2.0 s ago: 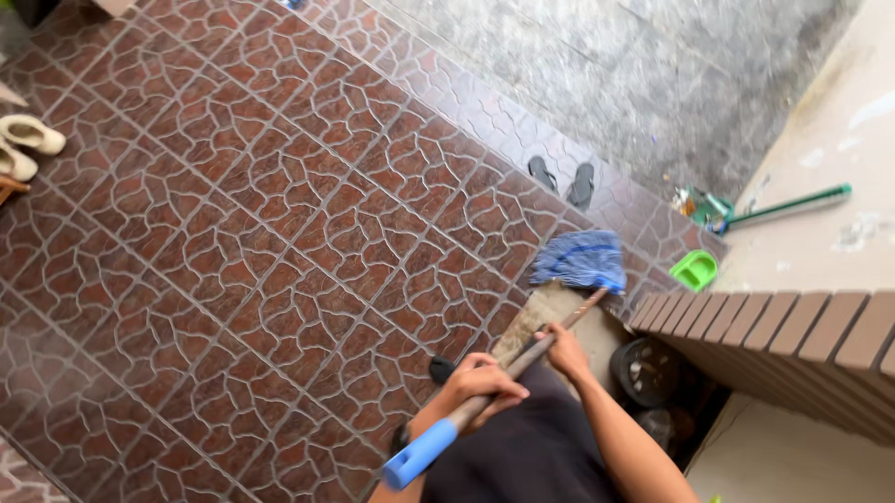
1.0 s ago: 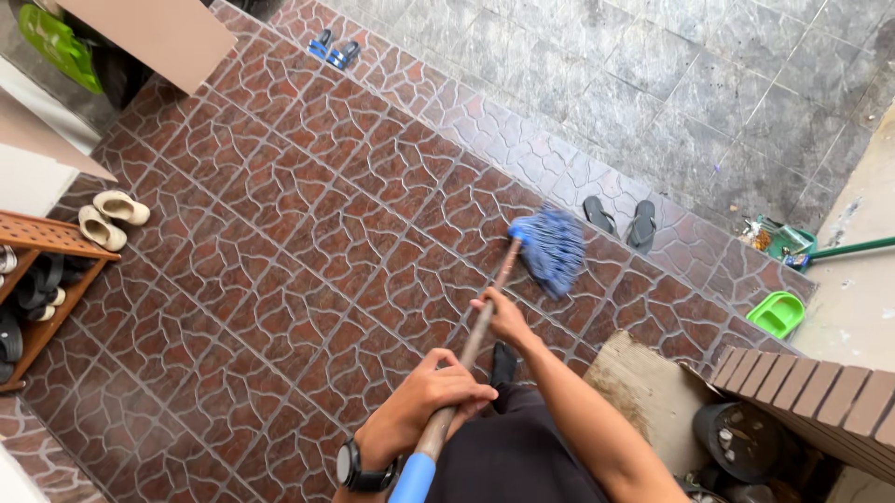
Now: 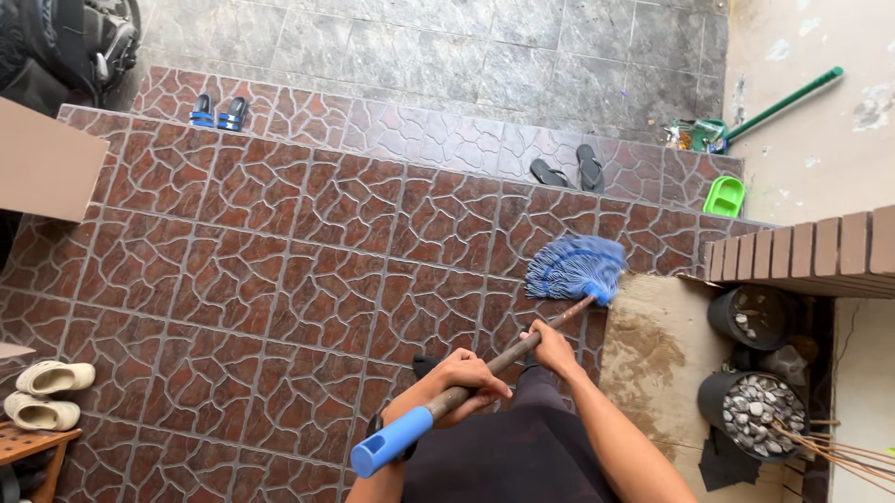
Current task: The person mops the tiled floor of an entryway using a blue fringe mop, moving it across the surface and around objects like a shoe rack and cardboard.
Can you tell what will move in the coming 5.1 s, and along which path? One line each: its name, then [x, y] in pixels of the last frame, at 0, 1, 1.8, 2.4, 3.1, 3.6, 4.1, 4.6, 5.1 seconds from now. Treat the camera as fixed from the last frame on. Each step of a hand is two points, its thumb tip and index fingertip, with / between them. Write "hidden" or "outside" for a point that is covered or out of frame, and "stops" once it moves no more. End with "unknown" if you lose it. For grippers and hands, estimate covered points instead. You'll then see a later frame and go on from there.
blue fringe mop with long handle: [445, 295] [299, 345] [545, 282] [565, 275] [308, 273] [381, 282] [511, 310] [393, 301] [208, 298]
left hand: [493, 402]/[505, 400] [262, 497]/[262, 485] [512, 380]/[513, 374] [524, 356]/[527, 353] [273, 399]/[278, 389] [328, 412]/[340, 402] [436, 389]/[449, 376] [305, 389]/[312, 382] [132, 416]/[135, 405]
right hand: [518, 334]/[529, 336] [298, 377]/[313, 367] [515, 305]/[521, 301] [535, 288]/[545, 290] [314, 301]/[327, 297] [371, 301]/[383, 299] [489, 314]/[499, 318] [387, 312]/[397, 311] [226, 321]/[237, 316]

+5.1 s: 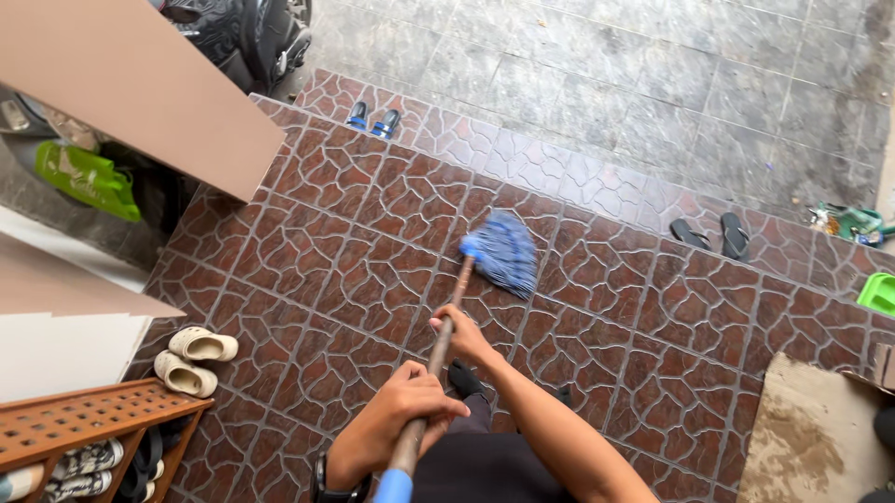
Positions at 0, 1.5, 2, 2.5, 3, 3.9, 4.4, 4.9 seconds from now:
blue fringe mop with long handle: [456, 300] [623, 306] [470, 249] [447, 256] [601, 293] [506, 268] [356, 217] [366, 220]
left hand: [449, 425]/[462, 415] [559, 351]/[567, 344] [413, 325]/[419, 320] [418, 341]/[420, 336] [561, 370]/[566, 363] [436, 331]/[441, 326] [318, 307]/[321, 298] [342, 293]/[343, 287]
right hand: [431, 321]/[437, 318] [579, 307]/[584, 315] [446, 271]/[455, 277] [417, 285]/[430, 285] [558, 304]/[566, 306] [483, 286]/[490, 285] [356, 253]/[365, 245] [360, 257]/[374, 256]

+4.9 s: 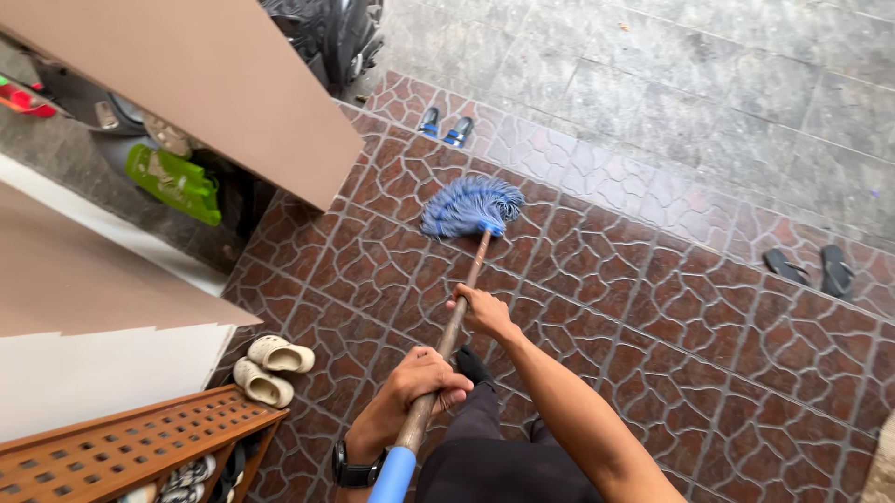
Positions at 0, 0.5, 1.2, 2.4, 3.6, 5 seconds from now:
blue fringe mop with long handle: [470, 282] [610, 328] [475, 285] [391, 186] [377, 248] [372, 260]
left hand: [467, 398]/[467, 390] [564, 421]/[575, 409] [425, 365]/[433, 358] [383, 245]/[383, 232] [424, 256]/[410, 237] [421, 293]/[418, 283]
right hand: [446, 305]/[458, 301] [568, 337]/[575, 340] [453, 303]/[465, 309] [411, 230]/[407, 225] [417, 299]/[413, 295] [407, 281]/[393, 277]

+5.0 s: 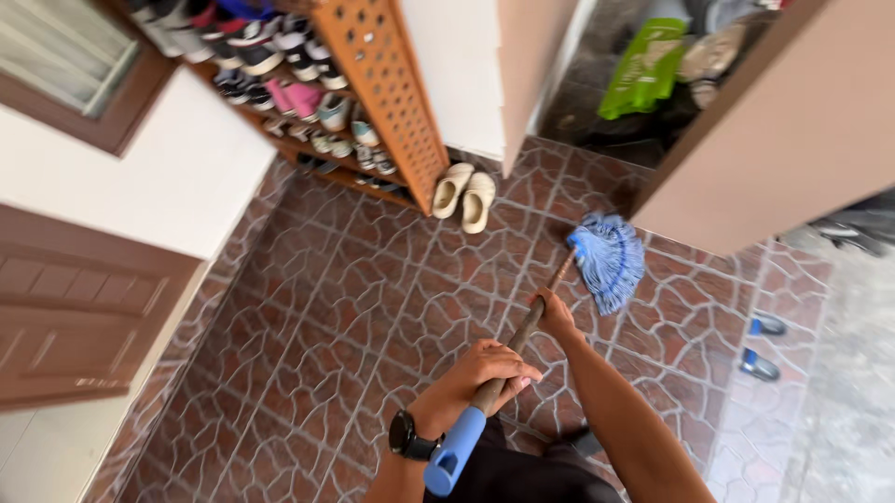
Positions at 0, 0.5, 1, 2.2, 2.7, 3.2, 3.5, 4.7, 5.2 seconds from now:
blue fringe mop with long handle: [551, 286] [489, 305] [613, 327] [429, 359] [558, 408] [629, 468] [530, 437] [453, 461] outside
left hand: [527, 385]/[538, 381] [496, 440]/[505, 428] [598, 455]/[602, 442] outside outside outside outside outside outside
right hand: [526, 305]/[529, 291] [473, 326]/[478, 318] [579, 340]/[583, 335] [418, 380]/[429, 376] [538, 411]/[535, 401] [594, 459]/[597, 451] [513, 429]/[515, 422] [438, 457]/[443, 449] outside

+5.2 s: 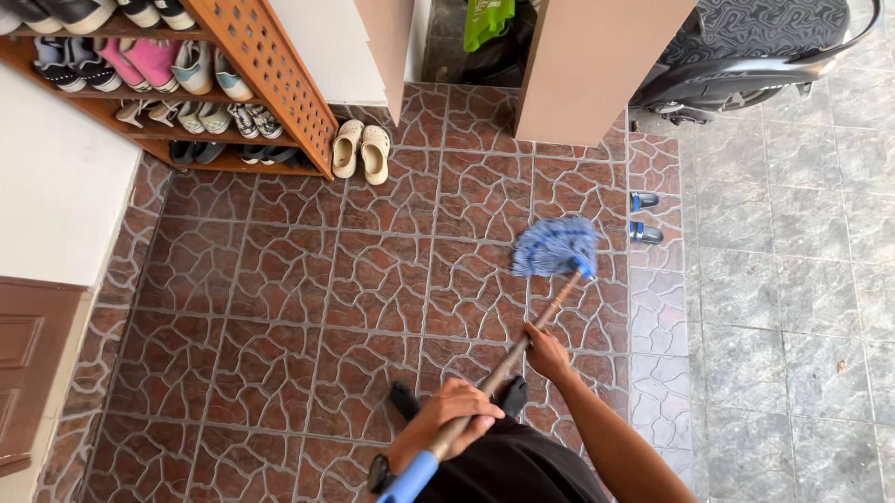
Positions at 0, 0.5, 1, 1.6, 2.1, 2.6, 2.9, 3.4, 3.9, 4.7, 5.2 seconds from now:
blue fringe mop with long handle: [543, 320] [435, 322] [296, 333] [439, 352] [561, 394] [452, 392] [343, 386] [314, 433] [475, 441] [417, 470] outside
left hand: [491, 418]/[499, 412] [366, 429]/[374, 424] [283, 486]/[294, 470] outside outside outside outside outside outside outside outside
right hand: [526, 343]/[524, 326] [424, 342]/[434, 340] [310, 363]/[314, 354] [431, 368]/[431, 358] [534, 394]/[533, 381] [444, 394]/[443, 387] [351, 394]/[351, 388] [312, 448]/[322, 437] [458, 439]/[459, 431] [409, 459]/[416, 453] outside/[285, 500]

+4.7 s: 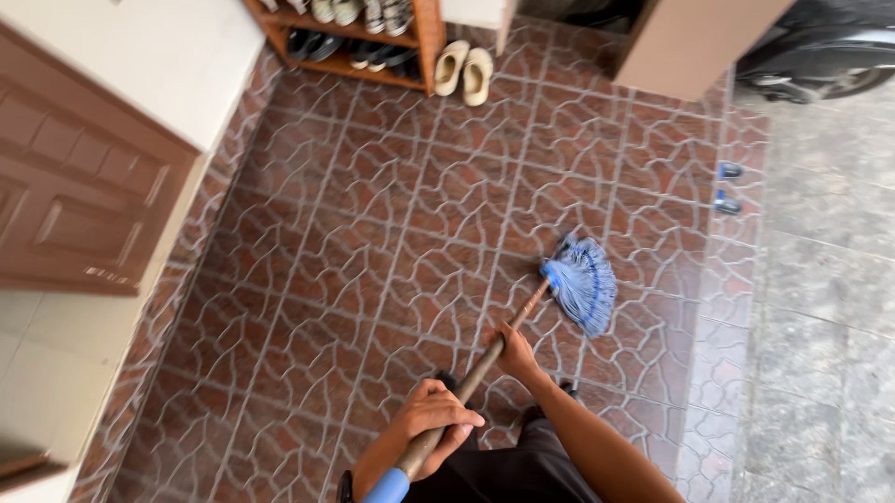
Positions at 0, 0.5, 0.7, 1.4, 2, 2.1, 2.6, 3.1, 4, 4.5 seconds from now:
blue fringe mop with long handle: [516, 321] [373, 326] [389, 341] [601, 392] [537, 413] [500, 402] [386, 392] [489, 429] outside [361, 494]
left hand: [470, 426]/[479, 424] [371, 477]/[379, 464] [361, 487]/[365, 488] outside outside outside outside outside outside outside
right hand: [488, 340]/[495, 337] [369, 357]/[374, 350] [374, 372]/[384, 365] [562, 399]/[564, 390] [509, 408]/[513, 399] [483, 403]/[485, 392] [381, 410]/[391, 401] [468, 437]/[468, 425] [510, 494]/[512, 485] [369, 473]/[376, 467]

